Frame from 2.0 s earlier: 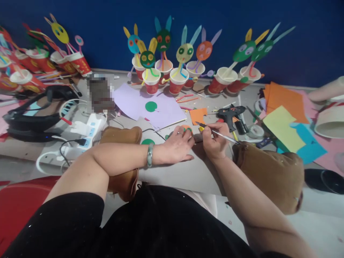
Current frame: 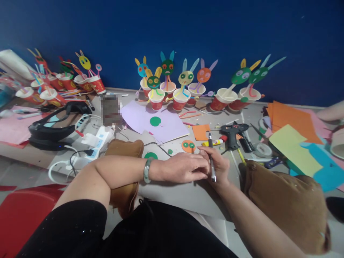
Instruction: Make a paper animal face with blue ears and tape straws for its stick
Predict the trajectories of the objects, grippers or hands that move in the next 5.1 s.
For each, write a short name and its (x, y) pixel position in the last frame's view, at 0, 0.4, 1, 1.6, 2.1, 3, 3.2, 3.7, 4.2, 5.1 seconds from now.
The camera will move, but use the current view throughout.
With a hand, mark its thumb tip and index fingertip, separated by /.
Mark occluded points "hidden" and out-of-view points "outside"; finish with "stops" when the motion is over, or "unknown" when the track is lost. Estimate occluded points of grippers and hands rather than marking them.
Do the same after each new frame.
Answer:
left hand: (205, 176)/(203, 177) (210, 182)/(200, 179) (212, 184)/(200, 179) (212, 186)/(196, 180) (209, 188)/(195, 183) (192, 187)/(188, 190) (191, 185)/(188, 190) (190, 185)/(188, 190) (191, 188)/(188, 191) (197, 173)/(196, 163)
right hand: (200, 149)/(195, 150) (198, 150)/(195, 150) (198, 150)/(194, 150) (197, 150)/(194, 150) (196, 150)/(194, 150) (202, 151)/(203, 151) (203, 151)/(203, 151) (201, 151)/(201, 150) (201, 151)/(200, 151) (202, 149)/(202, 149)

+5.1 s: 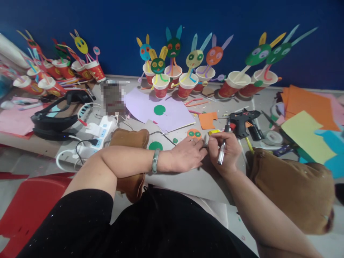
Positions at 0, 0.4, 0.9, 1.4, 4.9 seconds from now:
clear ballpoint pen with black grip: (224, 142) (222, 146) (220, 141) (230, 162) (229, 159)
left hand: (204, 162)/(203, 152) (200, 165)/(198, 153) (206, 161)/(202, 158) (180, 194)/(174, 190) (164, 166)/(157, 149)
right hand: (210, 137)/(210, 137) (211, 137)/(210, 137) (209, 134)/(206, 132) (233, 164)/(228, 156) (266, 160)/(262, 158)

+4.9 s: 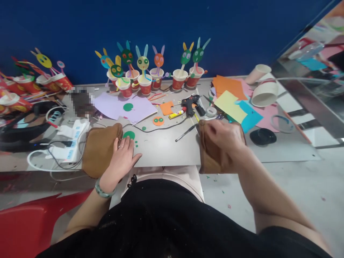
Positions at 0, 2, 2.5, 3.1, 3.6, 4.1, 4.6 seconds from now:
lavender paper sheet: (109, 105) (109, 105) (108, 106) (112, 102) (151, 149) (128, 134) (159, 158)
left hand: (139, 151)/(132, 140) (159, 162)/(158, 155) (110, 113)/(116, 114) (98, 101)/(100, 104) (147, 157)/(147, 159) (117, 144)/(123, 143) (154, 165)/(153, 169)

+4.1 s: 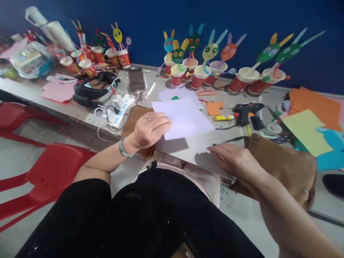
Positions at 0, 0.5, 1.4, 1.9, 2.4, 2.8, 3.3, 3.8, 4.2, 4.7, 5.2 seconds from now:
lavender paper sheet: (182, 118) (195, 153) (195, 145) (196, 141) stops
small roll of clear tape: (274, 128) (274, 128) (274, 128) (274, 128) (274, 128) (276, 126) (277, 127) (211, 156) (198, 149) (198, 141) (192, 150)
left hand: (168, 124)/(173, 126) (186, 158)/(182, 161) (188, 168)/(189, 159) (187, 166)/(188, 154) (188, 163)/(189, 154) (189, 163)/(189, 153) (189, 163)/(189, 152) (178, 163)/(177, 157) (180, 163)/(181, 154) (183, 163)/(184, 154) (181, 166)/(182, 153)
right hand: (214, 149)/(208, 150) (227, 149)/(226, 150) (201, 159)/(199, 156) (221, 155)/(217, 159) unknown

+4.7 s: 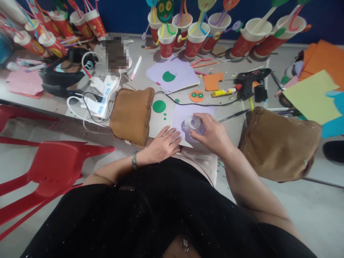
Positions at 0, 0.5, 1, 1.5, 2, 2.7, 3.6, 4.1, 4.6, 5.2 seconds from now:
clear ballpoint pen with black grip: (234, 115) (234, 115) (234, 115) (234, 115) (234, 115) (234, 115) (234, 115) (231, 117) (232, 105) (178, 113)
small roll of clear tape: (194, 123) (187, 135) (179, 135) (177, 136) (176, 134) stops
left hand: (180, 148)/(180, 138) (178, 151)/(179, 137) (170, 146)/(169, 146) (171, 145)/(171, 145) (172, 145)/(177, 139) (172, 145)/(177, 140) (175, 145)/(180, 140) stops
right hand: (191, 129)/(191, 115) (187, 141)/(187, 128) (177, 142)/(178, 129) (175, 142)/(177, 129) (175, 141)/(176, 129) (176, 141)/(177, 129) (178, 141)/(176, 129) (234, 115)/(233, 116) (214, 115)/(221, 114) (173, 122)/(173, 123)

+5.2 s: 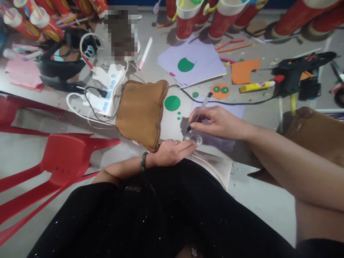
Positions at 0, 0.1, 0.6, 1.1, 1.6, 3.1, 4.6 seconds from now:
clear ballpoint pen with black grip: (198, 115) (198, 115) (196, 116) (196, 118) (203, 115) (242, 139) (248, 140)
small roll of clear tape: (193, 140) (193, 140) (194, 140) (194, 141) (193, 140) (192, 139) (190, 148)
left hand: (186, 148)/(196, 145) (187, 148)/(196, 145) (187, 148)/(195, 145) (187, 148)/(195, 145) (187, 147)/(196, 145) (185, 147)/(195, 144) (188, 157)/(192, 156)
right hand: (190, 125)/(190, 125) (190, 125)/(189, 126) (188, 127)/(187, 128) (189, 127)/(188, 129) (193, 125)/(192, 125) (216, 140)/(219, 141) (225, 134)/(226, 138)

